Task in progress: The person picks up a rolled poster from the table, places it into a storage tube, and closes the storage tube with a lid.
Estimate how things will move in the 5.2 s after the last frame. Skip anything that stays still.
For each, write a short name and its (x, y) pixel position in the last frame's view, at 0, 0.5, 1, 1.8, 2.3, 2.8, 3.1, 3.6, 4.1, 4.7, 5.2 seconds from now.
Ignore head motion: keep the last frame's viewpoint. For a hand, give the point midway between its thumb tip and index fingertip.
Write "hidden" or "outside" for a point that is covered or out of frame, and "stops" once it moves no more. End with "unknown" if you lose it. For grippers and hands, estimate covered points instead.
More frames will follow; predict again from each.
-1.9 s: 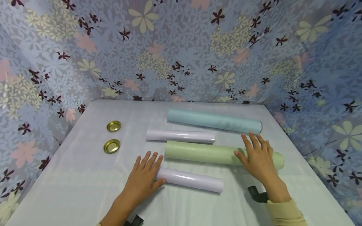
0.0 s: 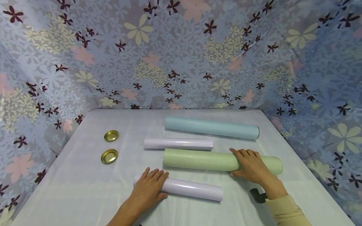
white rolled poster: (178, 187) (178, 187) (178, 188) (177, 187) (176, 187) (174, 186) (169, 184) (162, 179) (152, 173) (139, 166) (133, 164)
light green storage tube: (222, 162) (222, 162) (222, 162) (223, 161) (225, 160) (227, 156) (228, 155) (231, 154) (236, 153) (239, 151) (241, 149)
left hand: (172, 184) (172, 184) (173, 185) (172, 185) (171, 186) (167, 184) (164, 182) (157, 178) (147, 173) (136, 167) (130, 165)
right hand: (234, 161) (235, 162) (235, 163) (236, 161) (238, 160) (241, 157) (241, 156) (245, 154) (248, 153) (252, 152) (253, 150)

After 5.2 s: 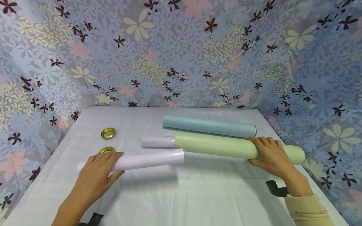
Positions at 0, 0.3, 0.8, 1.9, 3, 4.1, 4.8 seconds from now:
white rolled poster: (131, 162) (126, 160) (119, 157) (118, 153) (124, 153) (132, 153) (141, 152)
light green storage tube: (239, 148) (242, 148) (244, 148) (248, 151) (246, 152) (241, 153) (239, 153)
left hand: (128, 163) (124, 162) (117, 159) (117, 155) (122, 155) (131, 155) (138, 153)
right hand: (251, 149) (254, 150) (256, 149) (261, 152) (259, 153) (256, 154) (253, 153)

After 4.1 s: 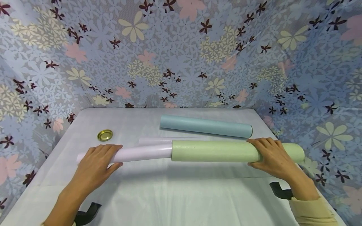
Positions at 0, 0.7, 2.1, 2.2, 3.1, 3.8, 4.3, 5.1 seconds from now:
white rolled poster: (129, 154) (137, 153) (158, 153) (160, 153) (157, 153) (156, 154) (157, 154) (153, 154)
light green storage tube: (238, 152) (235, 152) (230, 152) (230, 152) (226, 151) (225, 152) (227, 152) (231, 152)
right hand: (252, 153) (249, 152) (245, 152) (245, 152) (241, 151) (240, 151) (242, 152) (245, 152)

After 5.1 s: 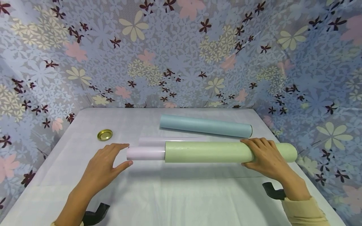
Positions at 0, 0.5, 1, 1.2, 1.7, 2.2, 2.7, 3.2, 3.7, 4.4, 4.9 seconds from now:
left hand: (135, 154) (134, 154) (134, 153) (135, 153) (144, 154) (153, 154) (158, 153) (161, 154) (165, 155) (164, 154) (152, 154)

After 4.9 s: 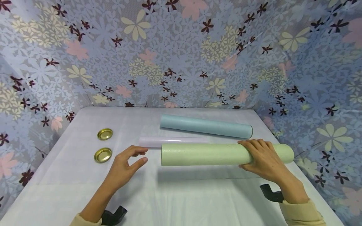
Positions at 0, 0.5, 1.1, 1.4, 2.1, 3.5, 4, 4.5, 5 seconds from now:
left hand: (153, 154) (133, 150) (117, 148) (115, 151) (114, 154) stops

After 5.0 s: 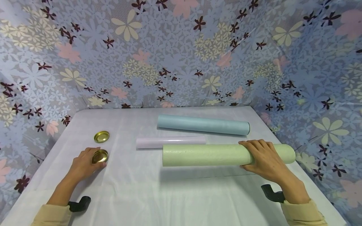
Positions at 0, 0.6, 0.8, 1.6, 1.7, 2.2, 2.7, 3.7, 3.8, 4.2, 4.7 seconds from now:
gold metal lid: (100, 157) (98, 156) (100, 155) (108, 154) (110, 154) (123, 155) (138, 154) (153, 154) (154, 154) (157, 154) (157, 153)
left hand: (108, 155) (108, 154) (109, 153) (118, 152) (120, 152) (133, 153) (146, 152) (159, 153) (160, 153) (163, 154) (164, 153)

